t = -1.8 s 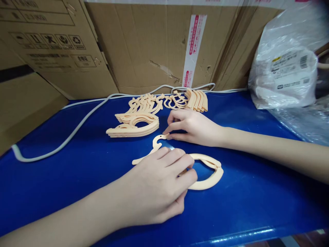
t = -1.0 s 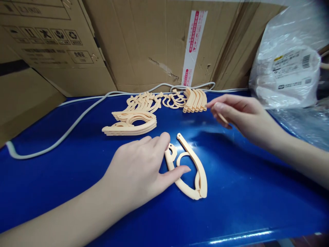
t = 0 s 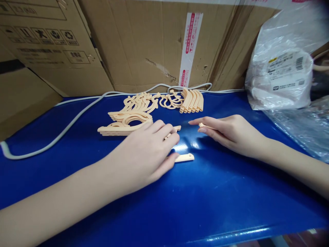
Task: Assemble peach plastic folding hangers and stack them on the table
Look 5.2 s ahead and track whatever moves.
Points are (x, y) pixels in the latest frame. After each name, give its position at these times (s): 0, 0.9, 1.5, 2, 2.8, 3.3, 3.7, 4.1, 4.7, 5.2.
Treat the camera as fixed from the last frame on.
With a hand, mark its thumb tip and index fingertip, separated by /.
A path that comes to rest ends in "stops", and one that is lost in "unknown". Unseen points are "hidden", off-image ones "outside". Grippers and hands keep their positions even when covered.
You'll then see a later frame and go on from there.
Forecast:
peach plastic folding hanger: (172, 148) (162, 145) stops
peach forked hanger clip: (204, 126) (195, 133) (194, 134) (195, 135) (194, 137) (194, 139) stops
left hand: (176, 151)/(174, 146) (175, 157)/(170, 158) (173, 154)/(169, 156) (172, 153)/(169, 155) (172, 152)/(171, 150) (171, 153)/(172, 153) stops
right hand: (199, 130)/(190, 126) (195, 136)/(190, 137) (193, 139)/(186, 140) (194, 138)/(190, 140) (193, 141)/(191, 146) (186, 146)/(190, 154) (184, 143)/(195, 155) stops

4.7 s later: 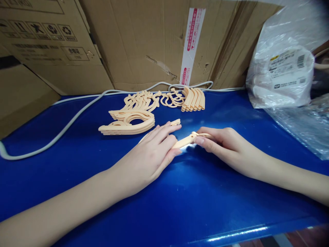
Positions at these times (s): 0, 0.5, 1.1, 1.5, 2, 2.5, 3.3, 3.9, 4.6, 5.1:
peach plastic folding hanger: (167, 140) (167, 141) (167, 142) (167, 143) (168, 145) (167, 146) (167, 150) (168, 155) (167, 155) (167, 160)
peach forked hanger clip: (203, 135) (201, 137) (202, 142) (203, 144) (204, 147) (205, 149) (209, 155) (214, 165) (202, 153) (178, 172)
left hand: (180, 149)/(178, 151) (180, 150)/(178, 151) (179, 153)/(178, 151) (178, 154)/(178, 151) (177, 155)/(178, 154) (177, 156)/(175, 157) (179, 156)/(175, 160) (173, 150)/(175, 137) stops
right hand: (193, 140)/(200, 151) (193, 141)/(202, 153) (198, 145)/(189, 141) (197, 147)/(189, 140) (197, 149)/(190, 140) (196, 150)/(191, 141) (194, 158)/(197, 150) (202, 196)/(192, 157) (197, 186)/(190, 149) (196, 200)/(183, 184)

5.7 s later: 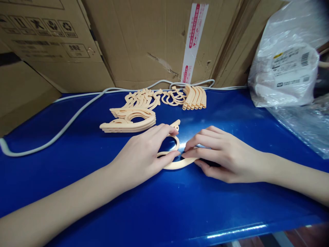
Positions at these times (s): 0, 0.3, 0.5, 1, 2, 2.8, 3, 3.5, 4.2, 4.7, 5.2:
peach plastic folding hanger: (171, 150) (172, 149) (175, 149) (178, 148) (182, 150) (180, 141) (180, 141) (134, 101) (132, 114) (132, 114) (129, 115)
peach forked hanger clip: (186, 154) (188, 148) (188, 142) (189, 140) (170, 153) (168, 148) (168, 149) (121, 110) (120, 118) (120, 119) (116, 118)
left hand: (176, 149)/(177, 137) (177, 150)/(179, 135) (169, 143)/(180, 132) (164, 139)/(179, 131) (182, 165)/(182, 134) (185, 162)/(184, 123) (183, 161)/(186, 125) (136, 111)/(136, 82) (131, 124)/(131, 98) (132, 125)/(132, 98) (123, 106)/(126, 93)
right hand: (196, 161)/(185, 160) (198, 155)/(187, 154) (199, 148)/(188, 149) (196, 147)/(191, 139) (196, 170)/(185, 118) (202, 136)/(211, 145) (201, 137)/(211, 145) (197, 148)/(186, 130) unknown

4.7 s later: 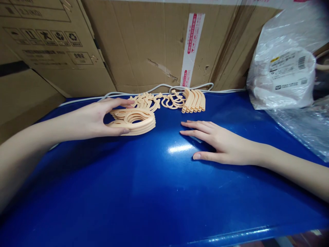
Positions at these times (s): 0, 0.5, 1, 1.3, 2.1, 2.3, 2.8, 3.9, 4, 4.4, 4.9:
left hand: (131, 129)/(132, 103) (123, 111)/(126, 99) (112, 112)/(113, 104) (115, 112)/(114, 108) (108, 100)/(110, 100) (108, 99)/(108, 98) (150, 131)/(156, 109) (170, 166)/(175, 141) stops

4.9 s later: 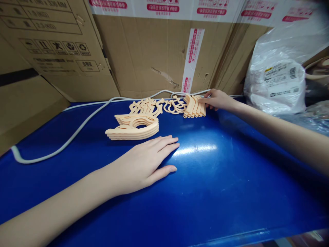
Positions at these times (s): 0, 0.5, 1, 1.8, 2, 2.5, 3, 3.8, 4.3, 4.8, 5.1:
pair of curved peach hanger arms: (202, 104) (208, 101) (194, 127) (185, 157) (185, 157) (187, 158) (184, 158) (181, 160) (182, 160) (186, 160) (185, 162)
peach plastic hanger hook: hidden hidden hidden hidden hidden hidden (175, 104) (172, 105) (177, 91) (194, 124) (192, 138)
right hand: (197, 102)/(202, 100) (202, 97)/(206, 98) (196, 132)/(194, 129) (187, 162)/(184, 156) (190, 161)/(187, 155) (191, 166)/(194, 161) (179, 104)/(180, 104) (168, 106)/(173, 108) (172, 90)/(176, 94) (196, 133)/(202, 135) (194, 145)/(199, 146)

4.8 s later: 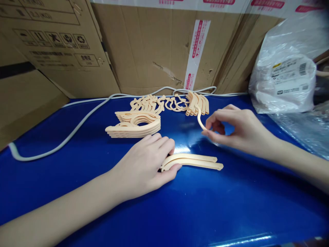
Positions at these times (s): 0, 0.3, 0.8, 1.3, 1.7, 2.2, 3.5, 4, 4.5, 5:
peach plastic hanger hook: (200, 121) (197, 136) (197, 139) (195, 137) (194, 136) (194, 136) (198, 134) (197, 139) (201, 143) (199, 143)
peach forked hanger clip: hidden hidden hidden hidden hidden (137, 105) (136, 105) (133, 106) (128, 97) (136, 79)
left hand: (178, 162)/(169, 162) (179, 165)/(169, 165) (181, 166)/(171, 166) (180, 165)/(173, 163) (179, 164)/(174, 162) (180, 165)/(174, 162) (140, 101)/(131, 102) (145, 103)/(129, 102) (145, 91)/(130, 93) (153, 70)/(140, 72)
right hand: (202, 131)/(208, 133) (199, 144)/(204, 145) (199, 148)/(206, 149) (196, 149)/(203, 146) (196, 149)/(203, 146) (196, 149)/(203, 146) (207, 137)/(204, 142) (206, 143)/(203, 145) (212, 143)/(209, 145) (211, 141)/(207, 142)

